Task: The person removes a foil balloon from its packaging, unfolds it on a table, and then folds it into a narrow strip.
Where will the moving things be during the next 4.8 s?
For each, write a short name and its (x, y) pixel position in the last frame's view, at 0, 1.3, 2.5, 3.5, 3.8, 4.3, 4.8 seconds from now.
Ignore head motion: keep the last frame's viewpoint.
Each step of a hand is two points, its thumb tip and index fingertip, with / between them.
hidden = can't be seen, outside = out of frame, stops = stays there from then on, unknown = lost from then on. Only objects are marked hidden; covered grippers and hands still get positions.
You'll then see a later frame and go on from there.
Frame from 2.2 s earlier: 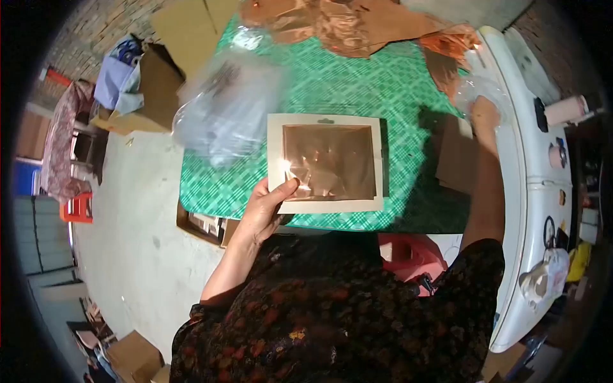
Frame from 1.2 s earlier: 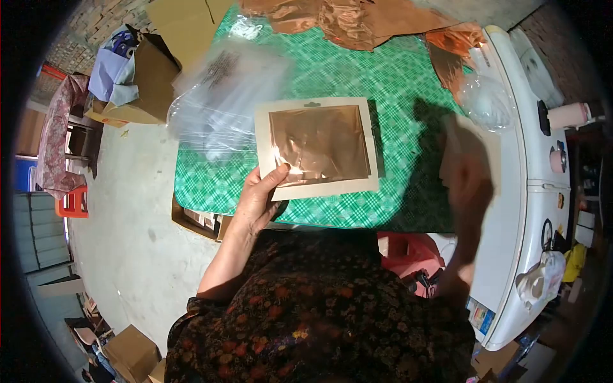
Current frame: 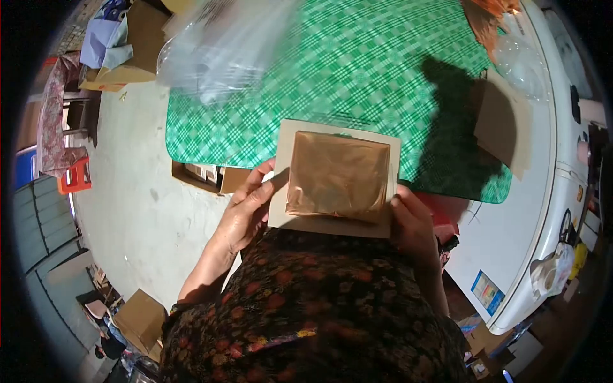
packaged copper foil balloon with cream card: (337, 178) (329, 194) (329, 167) (329, 141) (331, 140) (332, 137) (332, 135)
left hand: (273, 180)/(280, 162) (271, 205)/(273, 207) (276, 199)/(284, 188) (283, 189)/(286, 194) (291, 188)/(295, 182) (294, 191)/(299, 186) (295, 187)/(301, 179)
right hand: (392, 201)/(381, 192) (383, 221)/(382, 228) (377, 208)/(373, 213) (380, 192)/(374, 196) (374, 190)/(372, 186) stops

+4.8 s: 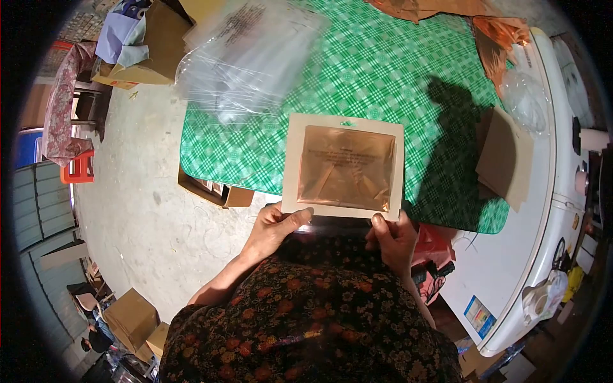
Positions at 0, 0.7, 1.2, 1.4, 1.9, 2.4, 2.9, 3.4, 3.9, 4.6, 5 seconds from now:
packaged copper foil balloon with cream card: (345, 168) (356, 146) (357, 142) stops
left hand: (306, 214)/(311, 206) (342, 193)/(353, 164) (368, 192)/(386, 165) (365, 190)/(388, 162) (348, 181)/(378, 161) (356, 183)/(388, 166) (364, 187)/(392, 162) (383, 172)/(404, 147) (383, 171)/(404, 148) (377, 163)/(400, 135) (376, 163)/(399, 135)
right hand: (376, 217)/(376, 218) (367, 221)/(368, 206) (361, 216)/(364, 200) (362, 214)/(365, 200) (363, 215)/(365, 199) (362, 215)/(364, 199) (363, 213)/(363, 197) (362, 213)/(364, 198) (362, 214)/(365, 199) (370, 200)/(390, 173) (381, 204)/(394, 182)

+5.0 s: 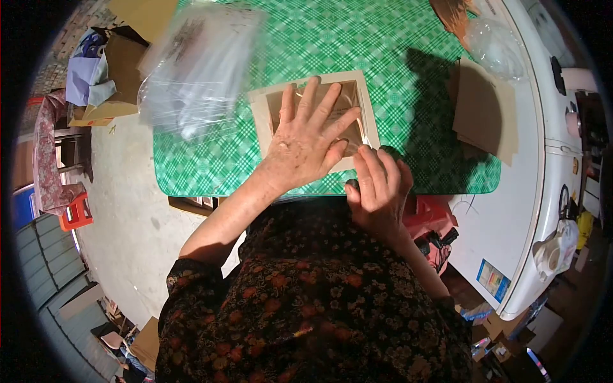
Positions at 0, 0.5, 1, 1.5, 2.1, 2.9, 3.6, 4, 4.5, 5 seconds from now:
packaged copper foil balloon with cream card: (314, 124) (317, 94) (316, 88) (317, 88) (317, 88) (316, 115) (315, 146) (316, 147) (320, 144) (286, 151)
left hand: (341, 143)/(358, 109) (341, 110)/(357, 81) (340, 104)/(356, 75) unknown
right hand: (354, 184)/(363, 159) (369, 181)/(372, 157) (388, 164)/(386, 146) (392, 148)/(392, 143) (370, 267)/(369, 254) (377, 203)/(387, 153) (371, 199)/(371, 185) (369, 184)/(377, 185) (373, 179)/(372, 161) (360, 175)/(366, 156)

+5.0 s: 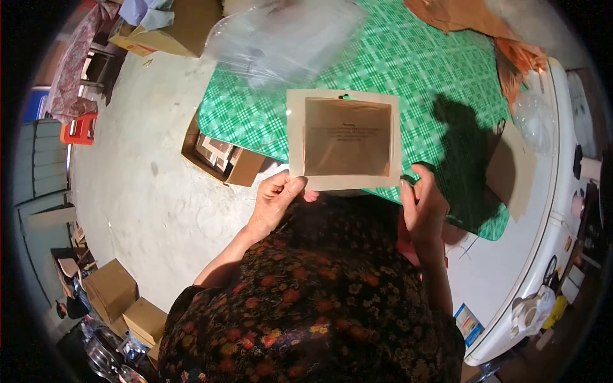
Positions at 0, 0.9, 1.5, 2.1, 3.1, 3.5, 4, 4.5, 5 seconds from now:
packaged copper foil balloon with cream card: (345, 139) (326, 98) (307, 82) (249, 96) (208, 146) stops
copper foil number balloon: hidden hidden hidden hidden (429, 5) (429, 1) (417, 37) (414, 90) (407, 101)
left hand: (300, 180)/(310, 186) (223, 142)/(243, 122) (224, 127)/(231, 124) (183, 120)/(189, 115) (193, 146)/(201, 153) (169, 96)/(173, 96) (334, 60)/(359, 11) (363, 138)/(368, 132) (372, 190)/(388, 137)
right hand: (404, 184)/(413, 170) (345, 150)/(342, 134) (311, 113)/(316, 109) (266, 112)/(269, 115) (423, 13)/(428, 10) outside/(448, 4) (439, 82)/(441, 75) (412, 172)/(422, 158) (440, 153)/(449, 140)

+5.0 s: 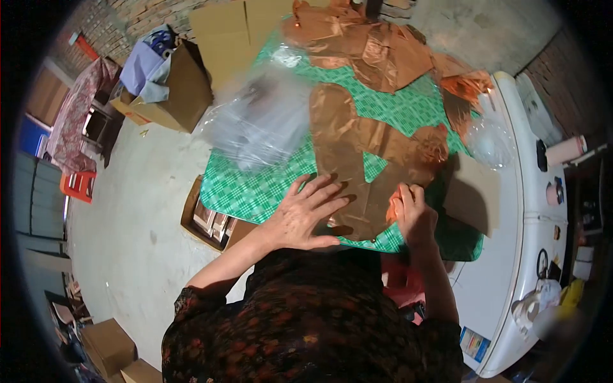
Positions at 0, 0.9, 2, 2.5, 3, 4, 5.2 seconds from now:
left hand: (339, 240)/(345, 198) (261, 124)/(270, 130) (273, 36)/(271, 42) (289, 42)/(284, 44) (221, 77)/(222, 75) (328, 47)/(322, 51) (322, 46)/(320, 53)
right hand: (396, 200)/(401, 187) (319, 133)/(292, 146) (336, 71)/(337, 58) (338, 62)/(340, 61) (337, 55)/(341, 55) (332, 49)/(340, 49) (334, 60)/(336, 59)

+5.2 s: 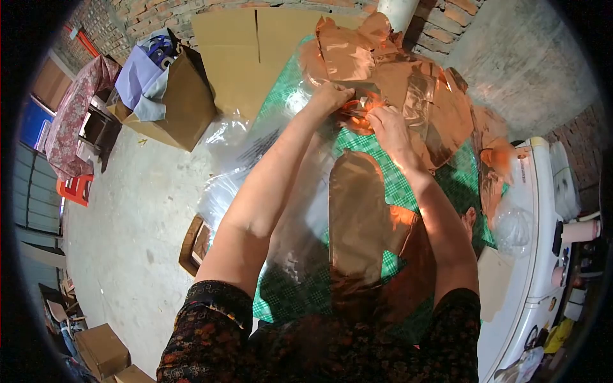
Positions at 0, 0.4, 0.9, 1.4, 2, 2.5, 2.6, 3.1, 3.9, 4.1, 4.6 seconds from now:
copper foil number balloon: (351, 63) (351, 60) (350, 60) (350, 60) (365, 48) (214, 11) (177, 40) (204, 56) (457, 255) (492, 283) (383, 328)
left hand: (353, 92)/(348, 100) (354, 87)/(353, 102) (353, 103)/(350, 105) (353, 105)/(348, 108) (362, 38)/(362, 35) outside (115, 11)/(117, 6) (86, 46)/(120, 10) unknown
right hand: (368, 118)/(370, 116) (369, 101)/(373, 104) (367, 97)/(370, 104) (366, 103)/(374, 100) (349, 100)/(350, 85) (336, 86)/(340, 71) (335, 85)/(340, 71) (339, 75)/(333, 73) (378, 271)/(339, 267) (374, 271)/(324, 269) (457, 298)/(434, 279)

